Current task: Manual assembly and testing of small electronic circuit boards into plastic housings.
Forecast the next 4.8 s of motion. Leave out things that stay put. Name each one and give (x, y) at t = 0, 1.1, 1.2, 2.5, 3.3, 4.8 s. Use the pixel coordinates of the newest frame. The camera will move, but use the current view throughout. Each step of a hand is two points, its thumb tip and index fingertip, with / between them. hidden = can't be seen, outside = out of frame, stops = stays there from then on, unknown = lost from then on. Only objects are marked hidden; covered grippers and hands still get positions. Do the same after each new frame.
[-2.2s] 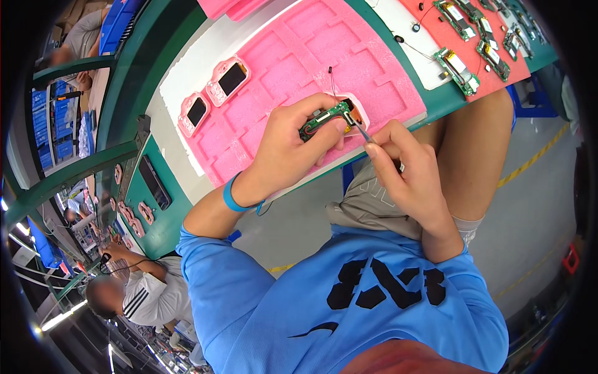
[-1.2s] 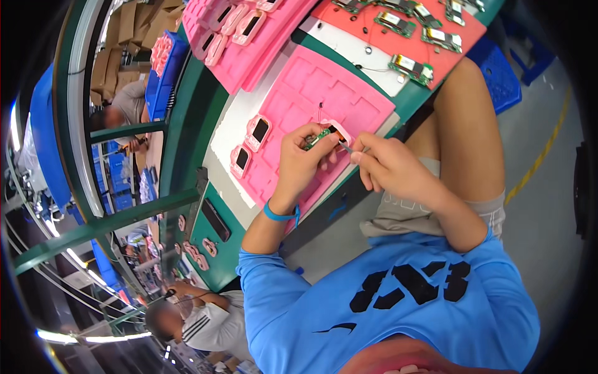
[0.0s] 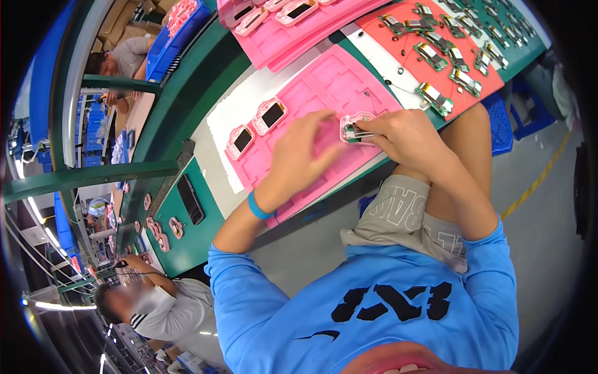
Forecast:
metal tweezers: (363, 134) (237, 94) (230, 90) (431, 102) (396, 169) (342, 163)
green circuit board with battery: (356, 130) (274, 80) (259, 76) (176, 140) stops
pink housing with screen: (356, 127) (272, 79) (257, 76) (176, 140) stops
green circuit board with battery: (435, 98) (435, 98) (435, 98) (417, 121) (302, 138) (302, 128)
left hand: (338, 138)/(324, 108) (344, 147)/(344, 122) (345, 146)/(346, 122) (363, 189)/(356, 167) (308, 133)/(313, 145) (319, 129)/(310, 124)
right hand: (373, 140)/(366, 127) (257, 104)/(243, 84) (242, 99)/(232, 82) (421, 120)/(421, 119) (403, 180)/(388, 185) (337, 153)/(333, 167)

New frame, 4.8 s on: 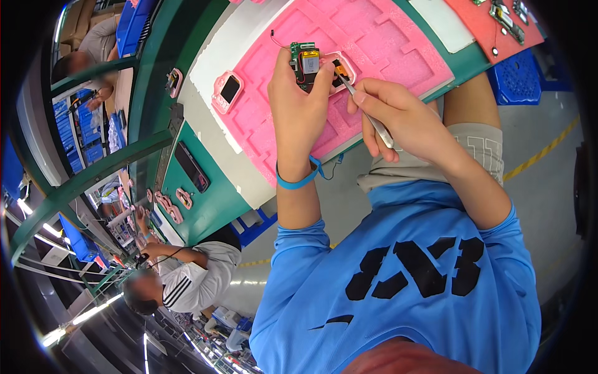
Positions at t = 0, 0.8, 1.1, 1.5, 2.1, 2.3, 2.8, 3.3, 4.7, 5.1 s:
metal tweezers: (366, 108) (367, 98) (368, 98) (377, 96) (449, 72) (367, 80) (366, 63) (362, 66) (396, 20) (431, 63)
green circuit board with battery: (306, 65) (329, 99) (333, 98) (342, 96) (373, 87) (366, 98) (352, 77) (345, 77) (343, 75) (258, 69)
pink housing with screen: (338, 72) (348, 80) (350, 80) (357, 79) (377, 71) (367, 78) (353, 71) (347, 71) (344, 73) (258, 69)
left hand: (330, 65)/(317, 59) (346, 104)/(343, 89) (351, 104)/(348, 91) (358, 99)/(359, 89) (371, 56)/(378, 73) (352, 42)/(371, 65) (359, 92)/(324, 58) (361, 87)/(328, 58) (357, 87)/(322, 60) (267, 89)/(233, 63)
right hand: (358, 95)/(354, 114) (382, 111)/(373, 115) (386, 110)/(377, 112) (392, 109)/(383, 113) (434, 97)/(418, 78) (391, 90)/(360, 66) (376, 64)/(353, 50) (379, 56)/(350, 47) (397, 39)/(371, 22) (427, 69)/(416, 55)

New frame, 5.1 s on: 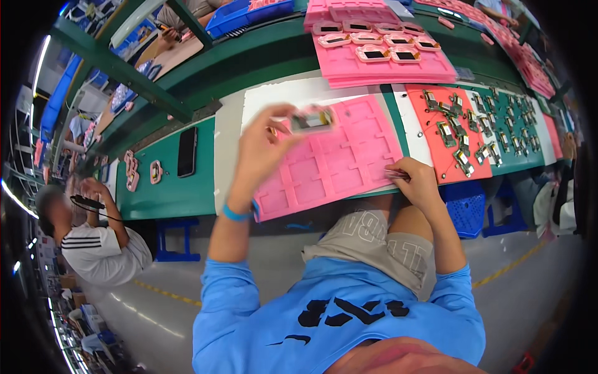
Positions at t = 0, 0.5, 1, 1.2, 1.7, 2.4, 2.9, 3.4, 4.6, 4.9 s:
metal tweezers: (396, 174) (414, 122) (424, 83) (430, 83) (424, 120) (405, 191) (404, 185) (390, 189) (370, 175) (373, 183)
green circuit board with battery: (311, 120) (260, 81) stops
pink housing with screen: (311, 120) (260, 81) stops
green circuit board with battery: (430, 99) (430, 99) (424, 98) (430, 101) (385, 188) (345, 165) (355, 157) (363, 150) (351, 155) (351, 178)
pink housing with screen: (257, 132) (257, 132) (259, 128) (270, 127) (358, 163) (358, 163) (362, 165) (367, 166) (367, 166) (362, 169)
left hand: (297, 136)/(292, 108) (248, 87)/(242, 73) (249, 144)/(248, 139) (270, 151)/(268, 146) (365, 216)/(367, 203) (352, 160)/(348, 169) (357, 151)/(354, 160) (371, 159)/(360, 151) (360, 165)/(354, 153) (358, 183)/(354, 173)
right hand: (392, 177)/(389, 166) (431, 144)/(432, 146) (419, 86)/(428, 92) (425, 86)/(430, 95) (402, 177)/(397, 175) (404, 200)/(391, 200) (405, 193)/(392, 198) (392, 184)/(380, 188) (374, 183)/(369, 193) (377, 190)/(368, 194)

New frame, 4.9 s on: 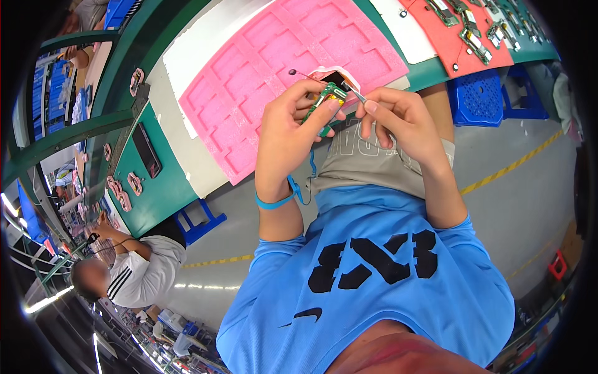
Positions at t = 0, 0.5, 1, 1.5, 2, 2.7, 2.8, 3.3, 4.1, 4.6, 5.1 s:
metal tweezers: (360, 96) (361, 101) (360, 102) (357, 106) (397, 72) (339, 76) (342, 75) (343, 65) hidden hidden hidden
green circuit board with battery: (324, 103) (324, 101) (324, 100) (321, 101) (328, 93) (328, 74) (329, 73) (317, 62) (156, 35) stops
pink housing with screen: (338, 82) (343, 83) (342, 85) (341, 88) (336, 82) (331, 71) (332, 70) (322, 59) (156, 35) stops
pink foam tray: (285, 75) (285, 75) (285, 75) (285, 75) (285, 75) (285, 75) (272, 72) (271, 81) (274, 81) (258, 79) hidden
left hand: (337, 105)/(328, 91) (335, 100)/(336, 86) (334, 100)/(336, 84) (337, 98)/(338, 85) (326, 68)/(333, 67) (331, 94)/(315, 43) (336, 96)/(318, 45) (340, 100)/(310, 50) (322, 126)/(317, 120) (304, 195)/(300, 204) (272, 120)/(269, 114)
right hand: (368, 105)/(358, 113) (371, 111)/(358, 111) (371, 114)/(359, 110) (367, 119)/(356, 116) (397, 90)/(386, 79) (352, 79)/(344, 65) (353, 79)/(346, 63) (352, 82)/(325, 46) (254, 0)/outside outside unknown

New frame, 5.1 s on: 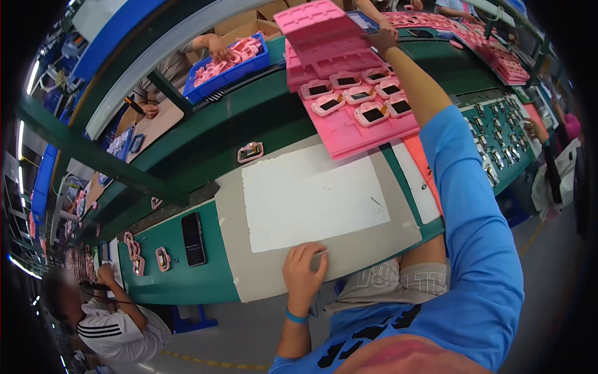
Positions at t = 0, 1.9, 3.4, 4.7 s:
metal tweezers: hidden (473, 188) (404, 238) hidden
green circuit board with battery: hidden (459, 196) (364, 238) (363, 229)
left hand: (322, 256)/(322, 252) (266, 282)/(262, 269) (377, 234)/(369, 240) (376, 232)/(368, 226)
right hand: (357, 35)/(367, 36) (465, 192)/(468, 188) (411, 242)/(401, 247) unknown

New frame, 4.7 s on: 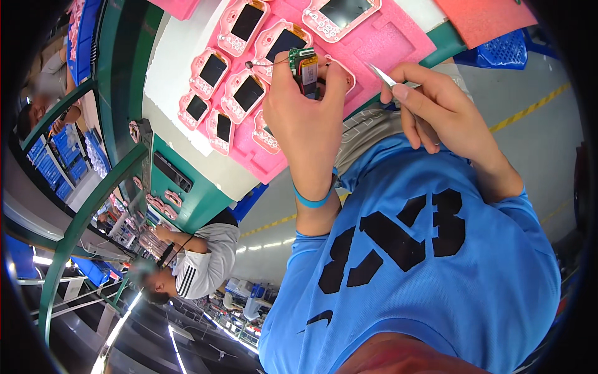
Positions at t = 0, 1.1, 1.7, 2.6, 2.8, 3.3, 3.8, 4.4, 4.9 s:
metal tweezers: hidden (359, 92) (351, 92) (356, 105) (359, 104) (360, 107) (356, 107) (367, 103) (367, 99)
green circuit board with battery: (306, 73) (295, 81) (296, 81) (316, 114) (320, 112) (321, 114) (317, 109) (329, 105) (329, 106)
pink housing with screen: (335, 77) (335, 77) (335, 77) (331, 91) (333, 89) (334, 92) (331, 95) (340, 85) (340, 85)
left hand: (333, 70)/(314, 64) (327, 73)/(313, 67) (325, 75)/(308, 67) (331, 111)/(328, 95) (333, 110)/(330, 94) (334, 112)/(330, 92) (335, 109)/(339, 99) (342, 103)/(341, 90) (348, 105)/(342, 92)

